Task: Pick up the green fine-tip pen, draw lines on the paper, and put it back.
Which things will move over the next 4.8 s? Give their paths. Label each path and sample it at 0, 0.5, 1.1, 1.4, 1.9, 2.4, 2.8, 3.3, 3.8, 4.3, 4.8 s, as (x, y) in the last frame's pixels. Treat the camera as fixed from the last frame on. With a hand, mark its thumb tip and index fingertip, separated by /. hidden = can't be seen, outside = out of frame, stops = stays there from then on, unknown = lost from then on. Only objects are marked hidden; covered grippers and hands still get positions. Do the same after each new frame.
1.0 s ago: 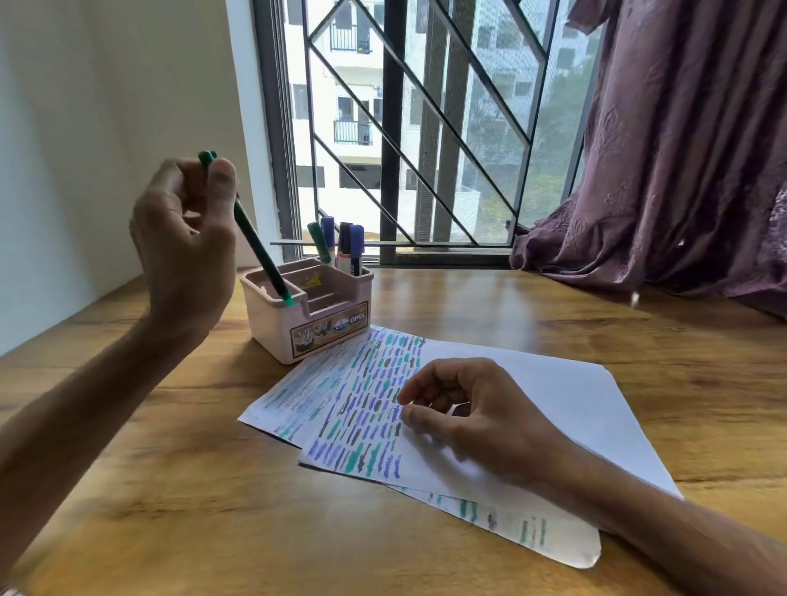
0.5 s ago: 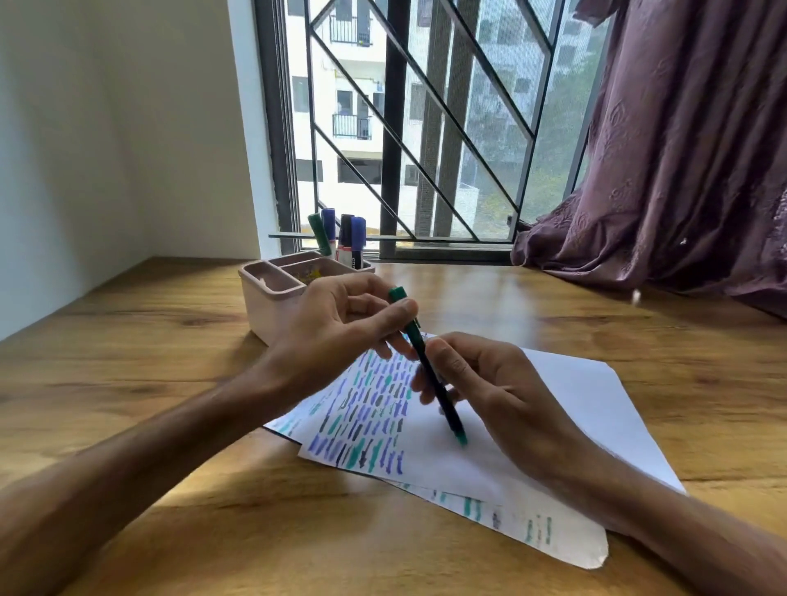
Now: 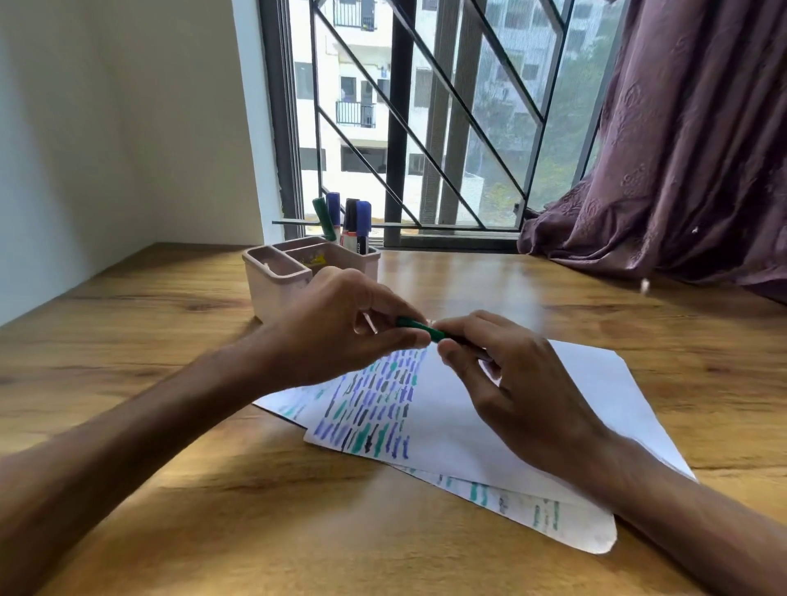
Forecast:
green fine-tip pen with black barrel: (462, 342) (475, 357) (473, 343) (455, 374) (488, 349) (499, 375) (503, 379) (504, 383) (505, 383) (503, 380) (508, 385)
green pen cap: (416, 327) (424, 336) (381, 331) (389, 344) stops
left hand: (421, 341)/(434, 320) (416, 340)/(440, 325) (393, 342)/(383, 345) (403, 371)/(395, 357) (405, 373)/(395, 354) (410, 377)/(397, 359) stops
right hand: (444, 348)/(430, 341) (428, 347)/(420, 326) (481, 328)/(445, 328) (453, 358)/(422, 326) (442, 333)/(432, 341) (438, 393)/(425, 389) (438, 418)/(433, 424) (433, 428)/(432, 432) (435, 423)/(431, 432) (436, 416)/(433, 427) (437, 424)/(432, 432)

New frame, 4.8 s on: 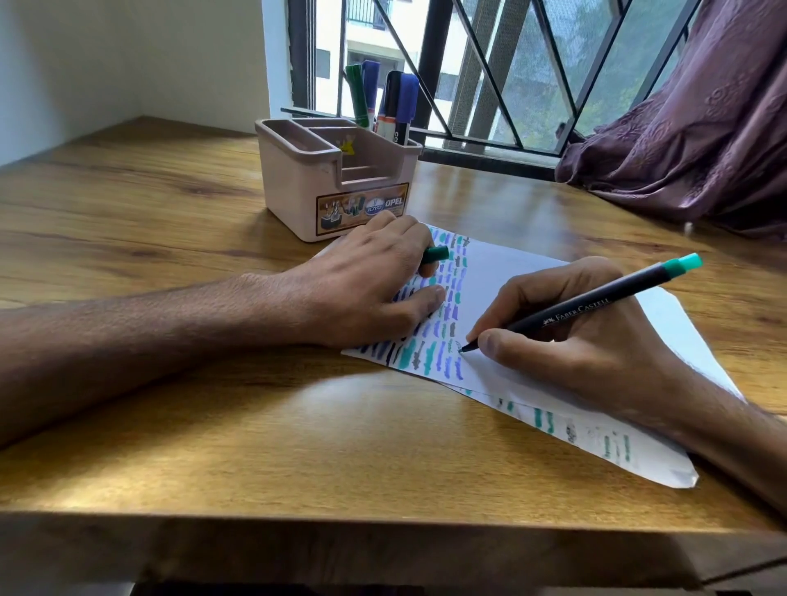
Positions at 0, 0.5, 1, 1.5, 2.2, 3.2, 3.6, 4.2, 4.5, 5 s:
green fine-tip pen with black barrel: (579, 305) (577, 301) (577, 305) (583, 289) (602, 271) (574, 269) (591, 280) (450, 118) (397, 10) (398, 128)
green pen cap: (437, 253) (434, 254) (434, 253) (435, 254) (439, 247) (494, 268) (518, 276) (410, 31) outside (398, 88)
left hand: (452, 291)/(435, 269) (452, 291)/(436, 268) (451, 290)/(434, 270) (453, 288)/(434, 270) (449, 258)/(455, 250) (490, 261)/(487, 265) (507, 267)/(492, 295) (428, 31)/(417, 60) outside (424, 109)/(381, 104)
right hand: (483, 342)/(480, 349) (482, 334)/(479, 340) (476, 335)/(476, 342) (487, 316)/(488, 323) (546, 253)/(514, 242) (551, 217)/(529, 309) (540, 232)/(561, 329) (509, 244)/(499, 339) (502, 254)/(497, 347) (493, 257)/(490, 347)

